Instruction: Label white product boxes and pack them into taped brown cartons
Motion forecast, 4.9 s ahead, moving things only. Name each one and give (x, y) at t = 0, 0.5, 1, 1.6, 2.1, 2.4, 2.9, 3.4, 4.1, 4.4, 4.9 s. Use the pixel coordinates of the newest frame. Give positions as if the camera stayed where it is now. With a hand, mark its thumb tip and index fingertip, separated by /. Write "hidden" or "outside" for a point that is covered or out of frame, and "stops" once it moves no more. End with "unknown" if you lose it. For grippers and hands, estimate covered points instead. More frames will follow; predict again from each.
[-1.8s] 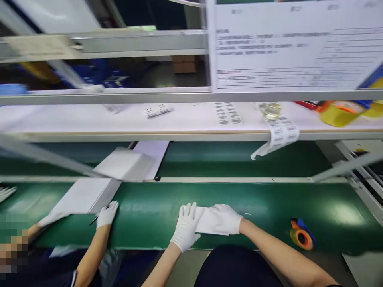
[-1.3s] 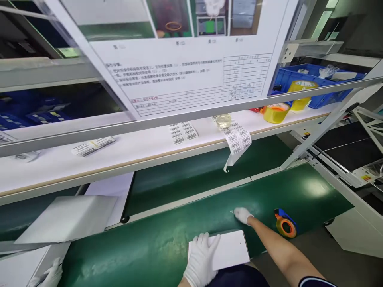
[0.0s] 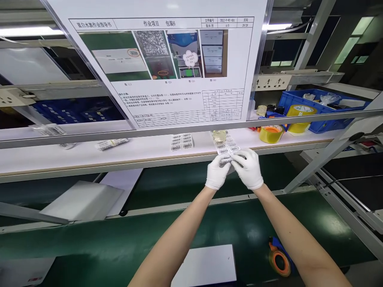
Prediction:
white product box: (205, 265) (205, 265) (205, 259) (208, 256) (209, 256) (210, 256) (210, 256) (207, 260) (212, 263) stops
white product box: (25, 271) (25, 271) (25, 271) (25, 271) (25, 271) (25, 271) (25, 271) (25, 271) (187, 224) (208, 227) (208, 227)
barcode label: hidden (232, 194) (211, 256) (193, 266) (195, 267) (195, 267) (195, 268) (193, 264) (193, 268) stops
left hand: (230, 163)/(229, 157) (211, 199)/(208, 177) (180, 278)/(184, 245) (181, 284)/(186, 243) (182, 284)/(186, 243) (182, 284)/(186, 243) (182, 284)/(186, 244) (172, 280)/(178, 241) (204, 228)/(204, 208) (229, 204)/(232, 194) (235, 161)/(240, 151)
right hand: (234, 160)/(230, 158) (235, 203)/(233, 196) (211, 254)/(213, 258) (193, 260)/(193, 261) (194, 261)/(194, 263) (195, 261)/(195, 263) (197, 260)/(207, 250) (213, 234)/(218, 226) (233, 235)/(232, 231) (252, 175)/(249, 171) (246, 159)/(242, 155)

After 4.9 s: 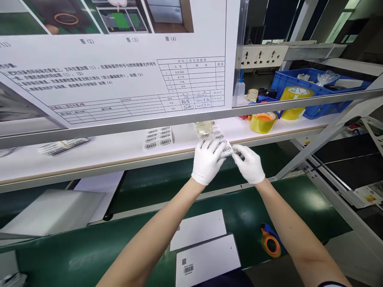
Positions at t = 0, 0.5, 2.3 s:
long strip of barcode labels: (220, 145) (220, 149) (222, 159)
barcode label: hidden (234, 179) (182, 233)
left hand: (224, 157)/(228, 145) (215, 182)/(214, 160) (175, 247)/(174, 221)
right hand: (235, 154)/(231, 150) (239, 187)/(236, 180) (186, 230)/(185, 231)

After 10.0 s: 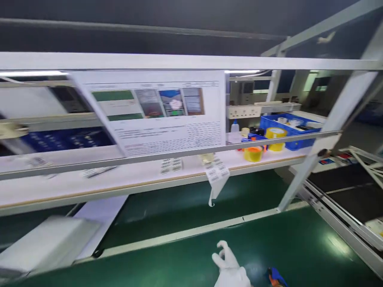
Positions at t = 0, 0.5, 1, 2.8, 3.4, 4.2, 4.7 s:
white product box: hidden hidden hidden outside (206, 274) (205, 269) (205, 269)
long strip of barcode labels: (217, 174) (221, 172) (222, 184) (220, 178) stops
barcode label: hidden hidden hidden (214, 264) (215, 266) (186, 285) (187, 285)

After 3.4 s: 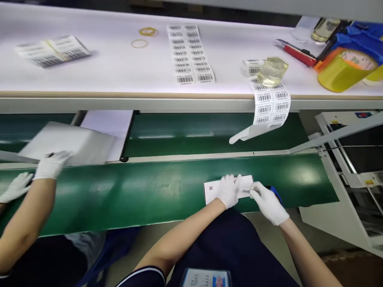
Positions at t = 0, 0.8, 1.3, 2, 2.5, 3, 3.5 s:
white product box: (229, 189) (228, 186) (227, 186) (227, 186) (227, 187) (227, 187) (232, 196)
barcode label: (246, 191) (216, 194) (217, 194) (217, 194) (217, 195) hidden hidden
left hand: (237, 198)/(239, 175) (210, 204)/(205, 179) (210, 204)/(205, 179) (210, 204)/(205, 179) (210, 204)/(205, 180) (212, 203)/(208, 184) (217, 194)/(208, 184)
right hand: (252, 191)/(253, 194) (218, 190)/(218, 191) (218, 192)/(218, 191) (218, 191)/(218, 191) (218, 192)/(218, 193) (195, 181)/(199, 175) (249, 179)/(245, 180)

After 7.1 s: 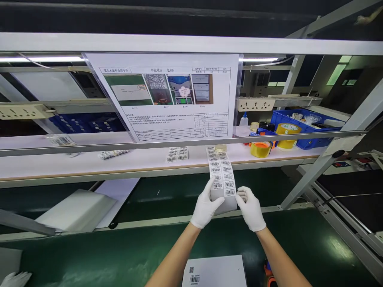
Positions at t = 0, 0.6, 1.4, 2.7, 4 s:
white product box: (214, 273) (214, 273) (214, 273) (186, 269) (191, 265)
long strip of barcode labels: (222, 180) (222, 175) (220, 171) stops
left hand: (222, 198)/(214, 177) (222, 192)/(224, 183) (202, 203)/(203, 197) (180, 258)/(189, 263) (182, 260)/(189, 264)
right hand: (237, 195)/(237, 191) (239, 191)/(233, 187) (242, 251)/(236, 242) (218, 251)/(216, 247) (218, 252)/(215, 248)

